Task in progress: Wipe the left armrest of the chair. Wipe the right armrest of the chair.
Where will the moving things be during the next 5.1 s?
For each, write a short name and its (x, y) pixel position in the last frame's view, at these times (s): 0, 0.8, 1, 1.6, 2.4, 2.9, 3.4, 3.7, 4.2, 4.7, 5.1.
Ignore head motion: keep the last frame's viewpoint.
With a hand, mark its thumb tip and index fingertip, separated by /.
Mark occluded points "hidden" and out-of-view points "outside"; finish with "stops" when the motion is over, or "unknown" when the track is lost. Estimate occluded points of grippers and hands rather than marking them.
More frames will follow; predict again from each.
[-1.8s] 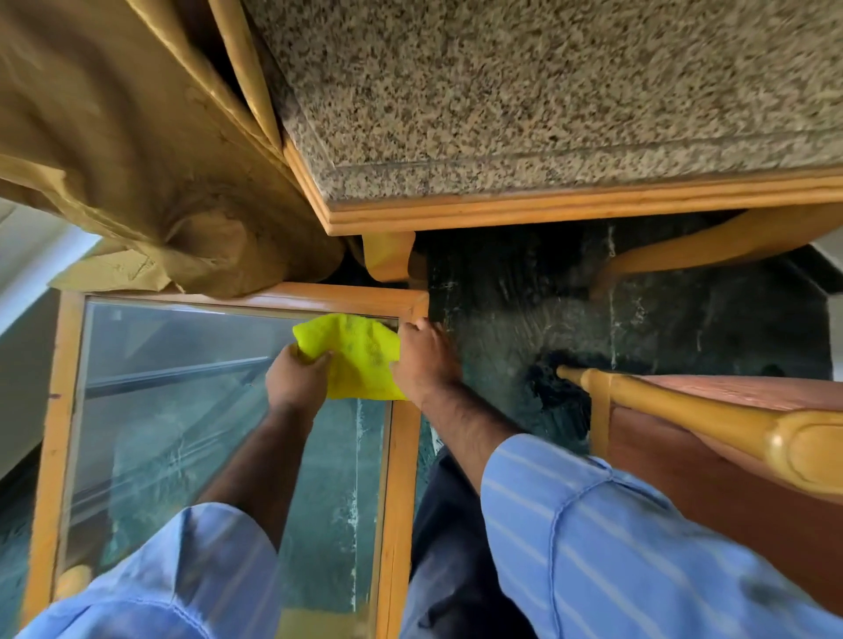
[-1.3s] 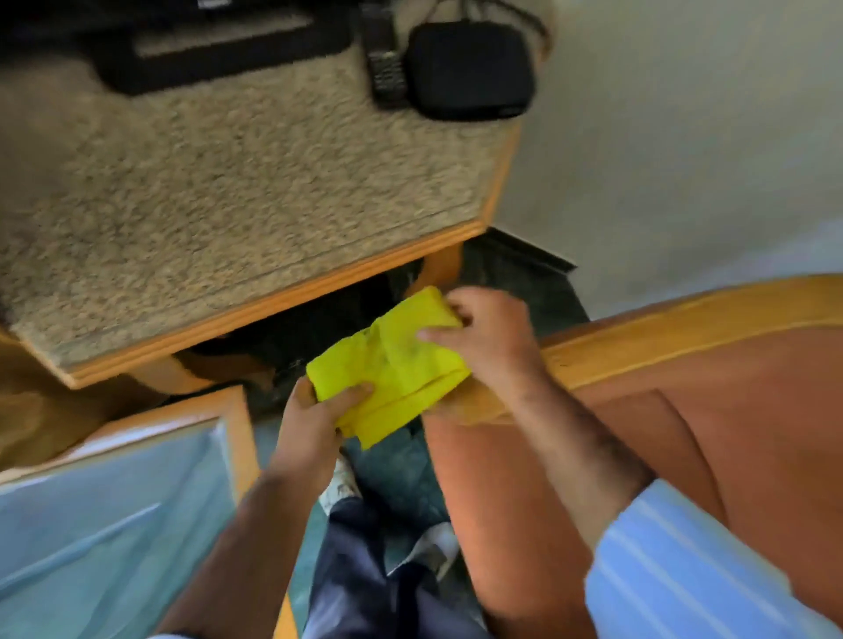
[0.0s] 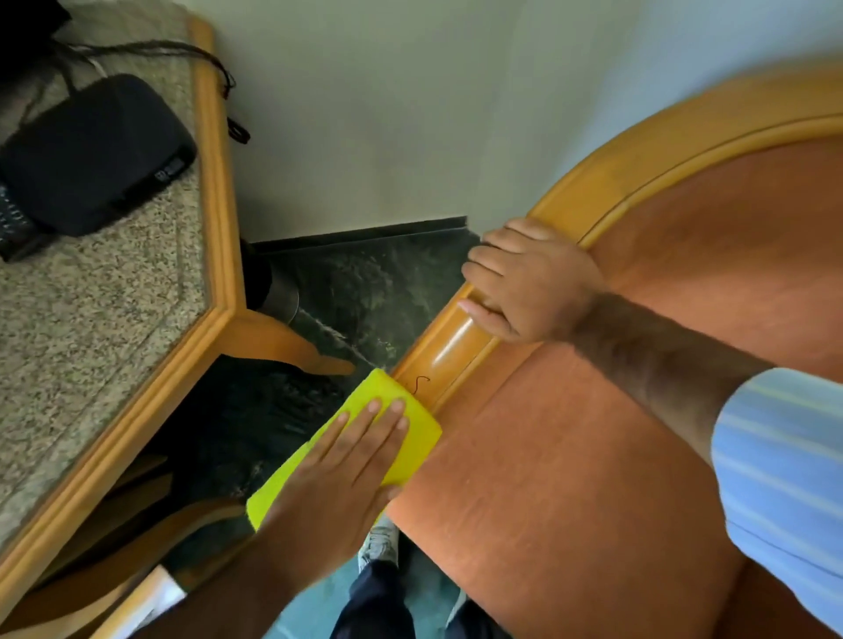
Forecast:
yellow cloth: (345, 448) (423, 368) (359, 457) (356, 457) (406, 405) (398, 390) (406, 408) (414, 417) (459, 408) outside outside
left hand: (399, 474)/(398, 411) (456, 425)/(449, 359) (405, 507)/(400, 429) (403, 488)/(403, 424) (453, 463)/(440, 390) (460, 427)/(428, 357) (476, 446)/(457, 377) (372, 404)/(350, 355) (431, 429)/(424, 421) outside outside
right hand: (463, 293)/(479, 266) (465, 287)/(476, 261) (465, 288)/(476, 261) (468, 288)/(476, 263) (467, 285)/(481, 261) (466, 284)/(478, 262) (464, 285)/(466, 252) (493, 321)/(522, 335) (522, 383)/(533, 371) outside outside

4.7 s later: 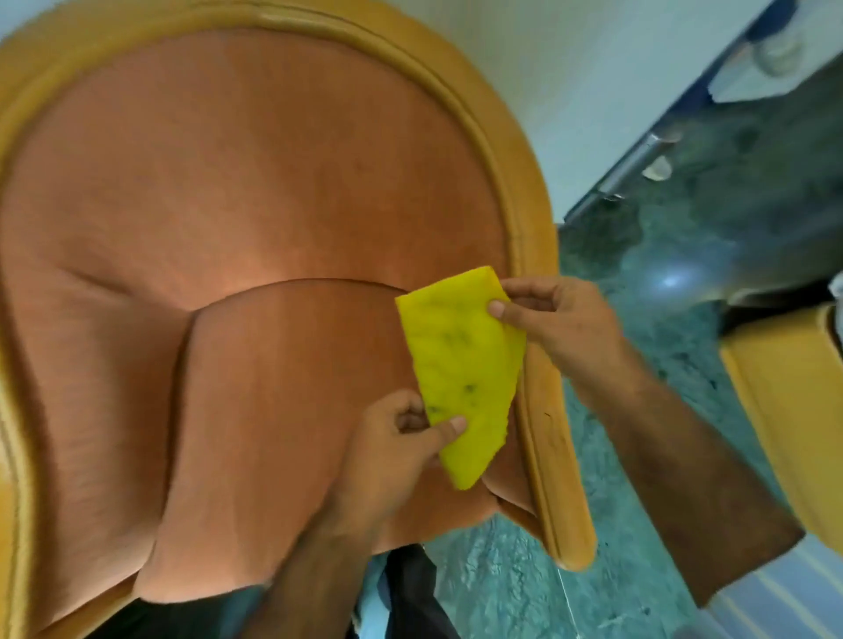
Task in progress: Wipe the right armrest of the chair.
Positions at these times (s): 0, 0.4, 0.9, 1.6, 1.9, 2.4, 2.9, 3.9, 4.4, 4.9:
yellow cloth: (464, 369) (571, 456) (571, 445) (570, 409) (574, 477) (580, 497) (566, 449) (567, 453) (567, 450) (562, 429)
left hand: (460, 425)/(450, 424) (561, 493)/(540, 492) (567, 338)/(576, 291) (567, 342)/(560, 304) (565, 346)/(559, 305) (566, 343)/(559, 304) (572, 340)/(561, 306) (576, 336)/(557, 305) stops
right hand: (485, 311)/(482, 291) (590, 404)/(591, 390) (512, 431)/(551, 388) (520, 407)/(553, 368) (531, 496)/(558, 446) (532, 517)/(557, 464) (524, 475)/(544, 431) (525, 476)/(545, 433) (528, 465)/(544, 425) (513, 423)/(540, 384)

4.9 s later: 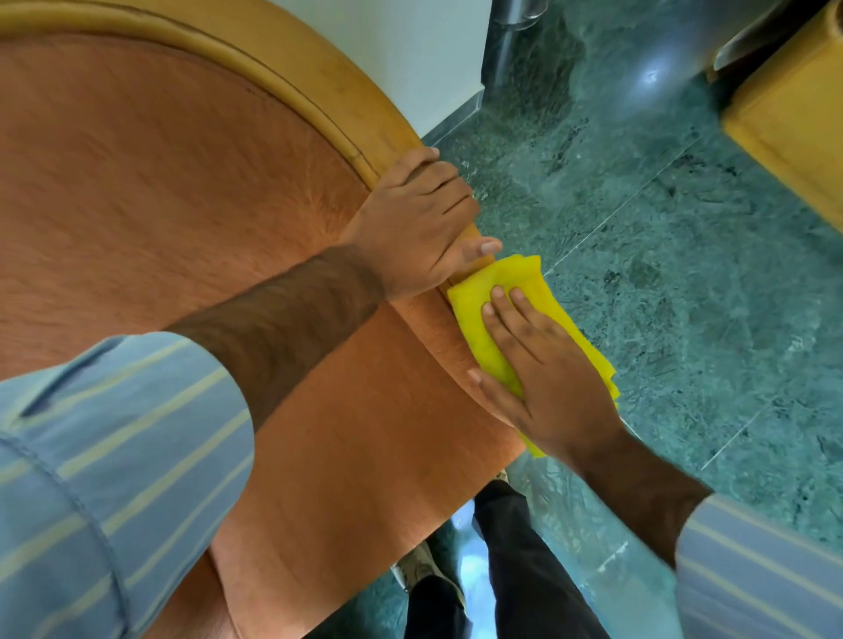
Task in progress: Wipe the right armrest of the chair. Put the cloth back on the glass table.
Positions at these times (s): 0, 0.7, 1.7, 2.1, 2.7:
yellow cloth: (532, 348) (538, 358) outside outside outside
left hand: (490, 235)/(456, 207) (488, 299)/(454, 314) outside outside outside
right hand: (474, 370)/(488, 309) (564, 373)/(569, 367) outside outside outside

